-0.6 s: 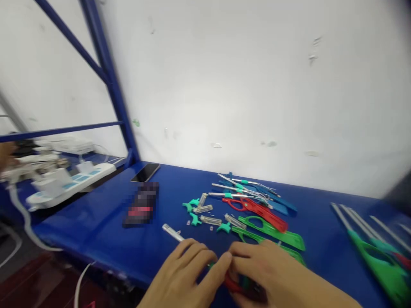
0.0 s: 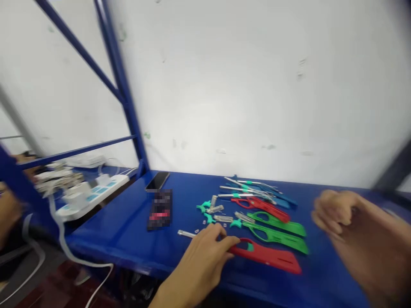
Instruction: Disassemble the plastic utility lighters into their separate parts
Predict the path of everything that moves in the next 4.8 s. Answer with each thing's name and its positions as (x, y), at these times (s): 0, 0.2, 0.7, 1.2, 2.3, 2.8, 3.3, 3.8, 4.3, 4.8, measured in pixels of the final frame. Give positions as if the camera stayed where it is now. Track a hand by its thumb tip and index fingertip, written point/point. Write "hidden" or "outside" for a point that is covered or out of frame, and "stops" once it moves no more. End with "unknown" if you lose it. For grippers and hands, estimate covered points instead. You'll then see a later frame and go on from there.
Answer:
small black screwdriver: (284, 251) (289, 244) (305, 223) (305, 227) (296, 229) (294, 231) (279, 223) (281, 220) (283, 222) (281, 224)
red utility lighter body: (263, 254) (257, 253) (254, 254) (254, 254) (254, 253) (253, 253) (249, 247) stops
left hand: (225, 253)/(239, 244) (219, 246)/(234, 245) (218, 248)/(231, 242) (220, 249)/(231, 241) (221, 249)/(232, 243) (218, 247)/(228, 240) (215, 246)/(223, 237) stops
right hand: (378, 203)/(367, 231) (366, 207)/(378, 255) (296, 203)/(311, 239) (294, 207)/(311, 242) (292, 227)/(284, 223) (292, 224)/(283, 224) (272, 220)/(266, 223) (278, 218)/(272, 215) (279, 222)/(278, 223) (277, 218)/(274, 220)

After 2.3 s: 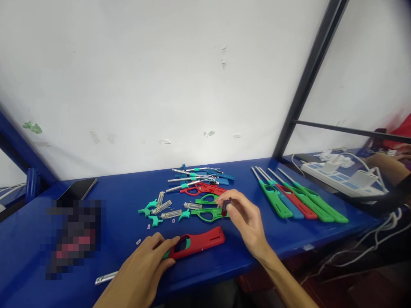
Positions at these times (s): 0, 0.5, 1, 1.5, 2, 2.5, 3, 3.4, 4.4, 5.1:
small black screwdriver: (228, 206) (227, 208) (214, 205) (216, 202) (218, 203) (217, 205) (217, 202) (217, 202) (218, 207) (218, 208)
left hand: (169, 253)/(181, 239) (167, 251)/(179, 237) (163, 252)/(173, 236) stops
right hand: (225, 206)/(219, 203) (225, 203)/(218, 205) (209, 205)/(204, 209) (214, 201)/(208, 200) (214, 204)/(214, 206) (213, 201)/(211, 204) (215, 198)/(209, 199) (216, 197)/(207, 198) (215, 202)/(211, 203) (213, 204)/(214, 203)

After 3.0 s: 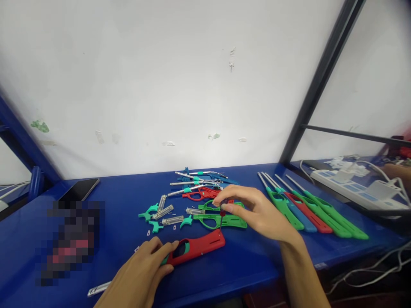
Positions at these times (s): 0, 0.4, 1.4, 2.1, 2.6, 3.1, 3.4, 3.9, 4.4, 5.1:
small black screwdriver: (222, 211) (223, 211) (224, 217) (223, 218) (222, 213) (235, 207) (224, 227) (228, 221) (190, 204) (241, 230)
red utility lighter body: (199, 246) (199, 246) (199, 246) (199, 246) (199, 246) (199, 246) (200, 246) (201, 246) (200, 246) (204, 240)
left hand: (163, 261)/(177, 245) (164, 260)/(177, 244) (164, 260)/(174, 243) (166, 261)/(176, 243) (166, 260)/(176, 244) (167, 259)/(177, 244) (165, 259)/(176, 243) (168, 259)/(179, 245) (166, 258)/(179, 244) (173, 258)/(184, 239)
right hand: (220, 207)/(214, 207) (222, 205)/(212, 206) (220, 210)/(217, 212) (218, 212)/(220, 211) (221, 209)/(213, 208) (220, 211)/(215, 213) (219, 235)/(216, 232) (218, 230)/(219, 235) (189, 209)/(186, 214) (215, 249)/(214, 236)

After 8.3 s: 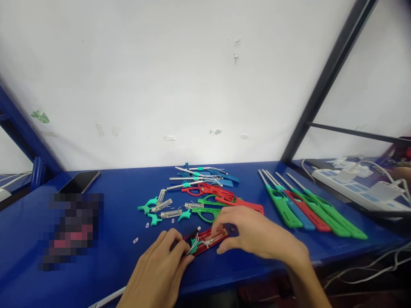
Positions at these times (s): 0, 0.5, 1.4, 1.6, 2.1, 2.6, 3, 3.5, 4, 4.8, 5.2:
small black screwdriver: (232, 229) (228, 227) (230, 226) (231, 226) (247, 212) (222, 235) (219, 223) (220, 230) (221, 229) (273, 195) (280, 198)
red utility lighter body: (207, 240) (202, 243) (202, 243) (203, 243) (206, 238) (197, 249) (196, 245) (197, 244) (201, 240) (214, 222) (214, 222)
clear lighter fuel tank: (216, 237) (212, 239) (211, 235) (212, 233) (226, 207) (198, 239) (198, 223) (200, 204) stops
metal nozzle tube with wires: (110, 298) (108, 293) (119, 297) (118, 298) (112, 301) outside (168, 250) (159, 260) (156, 238) (191, 197) (191, 197)
teal lighter trigger: (193, 245) (190, 241) (188, 226) (188, 228) (184, 226) (180, 230) (190, 213) stops
left hand: (184, 249)/(188, 256) (179, 242)/(186, 245) (184, 241)/(191, 246) (184, 241)/(191, 247) (184, 239)/(191, 231) (175, 242)/(190, 242) (170, 231)/(174, 232) (163, 248)/(168, 245) (163, 235)/(164, 237) (187, 249)/(187, 225) (189, 251)/(192, 224)
right hand: (216, 249)/(216, 235) (214, 247)/(217, 238) (216, 235)/(216, 233) (215, 234)/(217, 233) (234, 208)/(230, 216) (209, 232)/(213, 252) (201, 218)/(202, 230) (200, 246)/(198, 227) (208, 249)/(207, 235) (257, 194)/(258, 196) (272, 201)/(274, 197)

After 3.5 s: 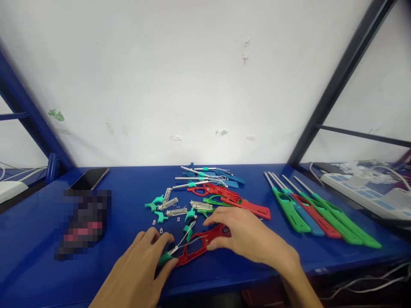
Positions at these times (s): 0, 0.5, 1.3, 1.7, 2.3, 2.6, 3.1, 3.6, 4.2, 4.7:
small black screwdriver: (225, 230) (226, 229) (280, 198) (286, 201) (243, 257) (267, 217) (247, 212) (242, 221) (233, 229) (239, 225)
red utility lighter body: (203, 243) (207, 239) (217, 223) stops
metal nozzle tube with wires: (166, 257) (163, 235) (194, 196) stops
green utility lighter: (292, 213) (292, 213) (291, 214) (291, 215) (222, 265) (212, 254) (211, 257) (210, 256) (207, 253) (207, 252)
left hand: (169, 246)/(173, 242) (170, 232)/(170, 234) (192, 247)/(192, 224) (194, 250)/(198, 223) (184, 262)/(213, 236) (181, 262)/(198, 239) (185, 261)/(194, 242) (184, 257)/(192, 242) stops
right hand: (206, 245)/(203, 227) (213, 248)/(212, 234) (263, 196)/(264, 198) (278, 203)/(280, 199) (230, 279)/(224, 262) (252, 222)/(247, 236) (235, 187)/(249, 222) (226, 198)/(244, 230) (228, 206)/(233, 227) (229, 220)/(239, 210)

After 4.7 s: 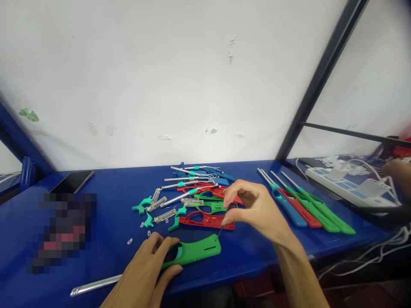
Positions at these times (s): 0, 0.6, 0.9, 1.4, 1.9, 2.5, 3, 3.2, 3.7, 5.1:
small black screwdriver: (224, 222) (221, 222) (219, 223) (217, 223) (214, 230) (216, 224) (216, 217) (216, 219) (216, 216) (225, 205)
right hand: (215, 219)/(225, 208) (215, 215)/(213, 209) (217, 218)/(213, 224) (215, 220)/(211, 220) (213, 227)/(214, 226) (215, 214)/(208, 219) (215, 212)/(207, 214) (215, 210)/(210, 214) (217, 213)/(208, 215) (225, 201)/(217, 199)

